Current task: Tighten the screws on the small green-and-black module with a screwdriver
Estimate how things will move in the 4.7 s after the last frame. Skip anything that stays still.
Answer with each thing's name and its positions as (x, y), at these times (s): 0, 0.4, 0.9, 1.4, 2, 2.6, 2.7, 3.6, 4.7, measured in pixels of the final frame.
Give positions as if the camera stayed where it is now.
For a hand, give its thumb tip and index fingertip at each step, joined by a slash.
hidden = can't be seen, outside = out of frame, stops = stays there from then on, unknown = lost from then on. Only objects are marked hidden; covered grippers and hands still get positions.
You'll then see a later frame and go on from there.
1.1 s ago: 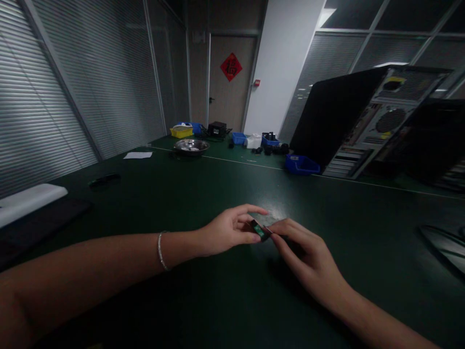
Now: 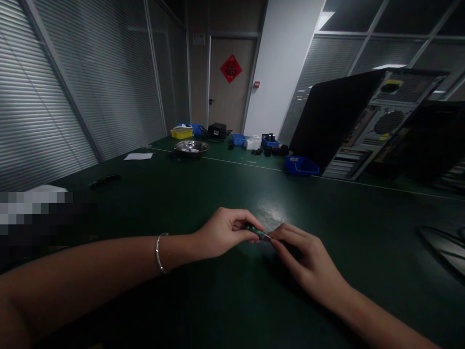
small black module housing: (256, 233) (259, 231) (252, 243) (250, 255) (253, 247) (260, 239) (261, 239) (262, 237) (253, 230)
left hand: (261, 241)/(266, 230) (264, 239)/(266, 226) (258, 238)/(267, 243) (264, 251)/(266, 245) (262, 273)/(264, 245) (266, 265)/(269, 235) (266, 267)/(270, 236) (265, 246)/(268, 235) (262, 241)/(268, 230)
right hand: (274, 243)/(263, 245) (272, 239)/(263, 244) (278, 232)/(270, 235) (276, 234)/(269, 238) (278, 266)/(276, 255) (269, 248)/(270, 240) (268, 249)/(268, 242) (271, 249)/(269, 243) (276, 243)/(268, 243)

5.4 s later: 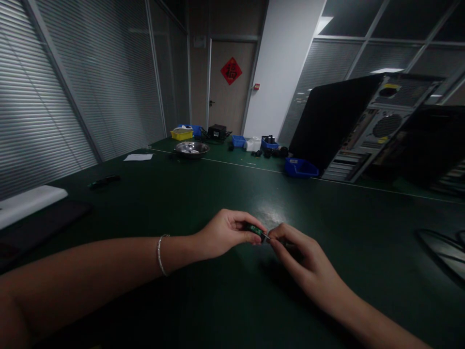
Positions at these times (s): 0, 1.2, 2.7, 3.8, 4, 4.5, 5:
small black module housing: (255, 232) (257, 229) (252, 253) (254, 248) (253, 252) (253, 243) (261, 230)
small screwdriver: (281, 244) (281, 240) (284, 239) (283, 243) (283, 242) (279, 253) (291, 235)
tiny green circuit board: (256, 230) (257, 225) hidden hidden (263, 255) (263, 255) (275, 236)
left hand: (265, 246)/(268, 232) (261, 229)/(259, 219) (260, 246)/(266, 255) (264, 278)/(263, 248) (264, 278)/(263, 250) (261, 265)/(265, 238) (262, 237)/(263, 225)
right hand: (272, 241)/(265, 247) (275, 241)/(264, 238) (275, 235)/(269, 243) (272, 241)/(267, 245) (273, 241)/(268, 246) (269, 263)/(262, 257) (278, 235)/(270, 235)

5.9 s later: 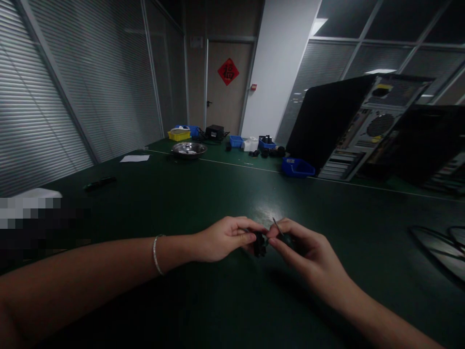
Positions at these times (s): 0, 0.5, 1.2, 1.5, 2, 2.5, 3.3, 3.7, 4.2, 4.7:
small black module housing: (259, 244) (256, 246) (259, 237) (261, 235) (258, 241) (256, 237) (250, 222) (248, 227) (251, 232) (248, 222)
small screwdriver: (284, 238) (280, 242) (282, 240) (283, 238) (274, 243) (279, 242) (276, 238) (278, 242) (277, 245) (281, 239)
tiny green circuit board: (266, 239) hidden hidden hidden hidden hidden (251, 221) (251, 226) (252, 231) (249, 219)
left hand: (260, 241)/(271, 236) (262, 240)/(270, 236) (264, 255)/(272, 229) (263, 250)/(268, 229) (261, 255)/(268, 240) (262, 249)/(271, 234) (254, 227)/(259, 218) (256, 236)/(262, 225) (255, 242)/(264, 231) (248, 216)/(257, 217)
right hand: (272, 239)/(267, 242) (267, 243)/(263, 246) (267, 240)/(266, 242) (268, 238)/(268, 243) (262, 244)/(262, 238) (261, 241)/(263, 234) (267, 241)/(258, 230) (270, 243)/(258, 234) (269, 246)/(257, 242) (271, 240)/(262, 232)

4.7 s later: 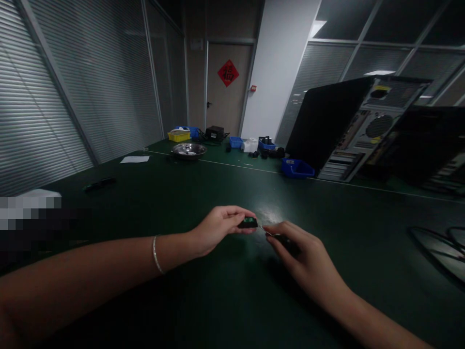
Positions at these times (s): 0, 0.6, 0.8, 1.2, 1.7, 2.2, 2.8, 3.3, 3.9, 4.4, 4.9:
small black module housing: (248, 223) (256, 235) (250, 223) (249, 225) (249, 227) (247, 229) (251, 223) (251, 225) (251, 225) (252, 228) (249, 231)
tiny green circuit board: (248, 220) (258, 235) (251, 222) (251, 224) (250, 226) (249, 229) (253, 221) (254, 225) (253, 223) (252, 225) (251, 228)
left hand: (248, 217)/(257, 218) (257, 244)/(259, 223) (257, 233)/(249, 215) (257, 238)/(257, 221) (258, 240)/(260, 227) (258, 242)/(260, 231) (251, 221)/(254, 217) (256, 232)/(258, 216) (255, 233)/(258, 218) (257, 236)/(259, 222) (256, 238)/(259, 228)
right hand: (271, 241)/(261, 233) (269, 243)/(257, 228) (270, 242)/(257, 229) (268, 244)/(255, 235) (268, 244)/(257, 238) (266, 245)/(255, 240) (266, 245)/(254, 234) (268, 245)/(256, 235) (269, 242)/(258, 232) (269, 243)/(258, 233) (270, 247)/(254, 234)

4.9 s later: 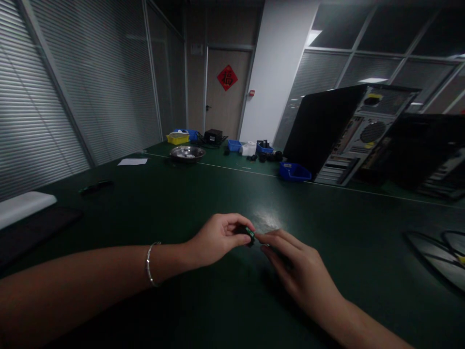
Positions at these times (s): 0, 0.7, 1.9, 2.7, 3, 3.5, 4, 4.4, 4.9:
small black module housing: (247, 235) (244, 253) (244, 245) (249, 254) (250, 253) (257, 240) (258, 238) (258, 240) (257, 243)
small screwdriver: (273, 249) (277, 243) (278, 244) (274, 250) (275, 249) (288, 249) (287, 248) (289, 246) (281, 251)
tiny green circuit board: (249, 232) (252, 256) (260, 242) hidden hidden (261, 247) (262, 247) (262, 246) (256, 237)
left hand: (254, 242)/(257, 232) (253, 247)/(261, 247) (253, 225)/(253, 231) (260, 244)/(256, 235) (261, 246)/(260, 234) (259, 256)/(269, 228) (259, 254)/(266, 230) (260, 257)/(265, 232) (260, 256)/(263, 240)
right hand: (267, 251)/(251, 239) (269, 245)/(258, 235) (265, 242)/(257, 243) (259, 249)/(256, 253) (262, 247)/(258, 250) (268, 244)/(267, 253) (269, 243)/(269, 252) (267, 244)/(267, 248) (259, 246)/(260, 240)

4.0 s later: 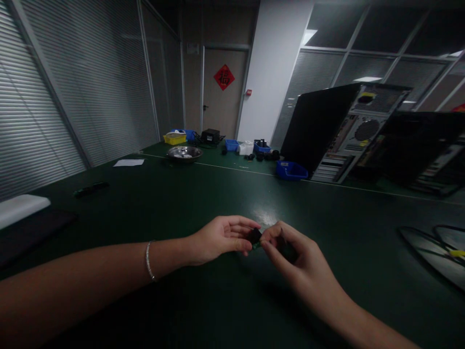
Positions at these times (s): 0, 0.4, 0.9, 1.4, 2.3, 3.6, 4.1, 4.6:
small black module housing: (254, 237) (254, 238) (252, 241) (245, 228) (241, 229) (244, 227) (242, 225) (241, 231)
small screwdriver: (282, 245) (283, 243) (276, 248) (274, 237) (269, 244) (268, 239) (269, 245) (264, 246)
tiny green circuit board: (256, 244) (257, 243) (251, 235) (246, 227) (242, 226) (246, 224) (243, 223) (242, 228)
left hand: (254, 252)/(261, 228) (255, 255)/(261, 230) (255, 254)/(259, 238) (246, 232)/(251, 224) (246, 235)/(253, 225) (250, 232)/(249, 218) (250, 233)/(244, 220) (250, 237)/(246, 226)
right hand: (264, 241)/(264, 250) (262, 241)/(263, 246) (254, 244)/(255, 238) (258, 236)/(256, 227) (265, 245)/(249, 230) (262, 243)/(250, 222) (266, 245)/(248, 229) (265, 250)/(247, 224)

